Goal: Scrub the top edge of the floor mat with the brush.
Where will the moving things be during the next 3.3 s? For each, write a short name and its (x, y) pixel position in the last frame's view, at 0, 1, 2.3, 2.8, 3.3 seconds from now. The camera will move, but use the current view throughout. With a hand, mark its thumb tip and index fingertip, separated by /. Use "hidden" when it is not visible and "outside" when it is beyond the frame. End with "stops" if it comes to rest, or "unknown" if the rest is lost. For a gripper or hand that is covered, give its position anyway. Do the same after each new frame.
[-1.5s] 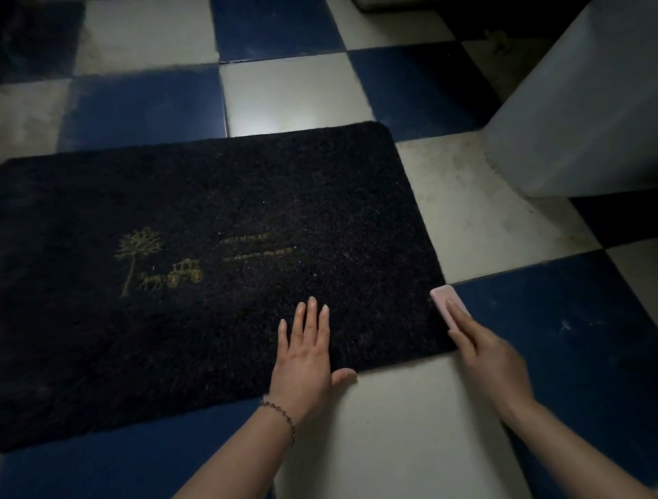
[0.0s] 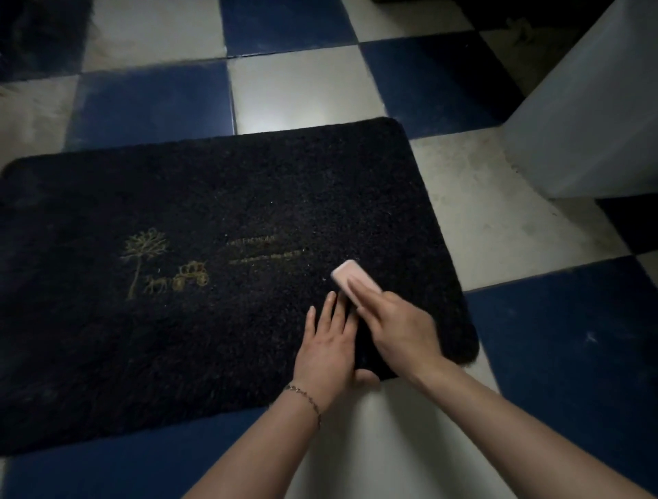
small pink scrub brush: (356, 283) (479, 253) (454, 330) (370, 309) (388, 347)
left hand: (374, 366)/(353, 293) (381, 370)/(352, 293) (354, 378)/(313, 309) stops
right hand: (360, 305)/(349, 277) (476, 255)/(475, 238) (457, 356)/(455, 320) (376, 331)/(367, 300) (392, 378)/(386, 341)

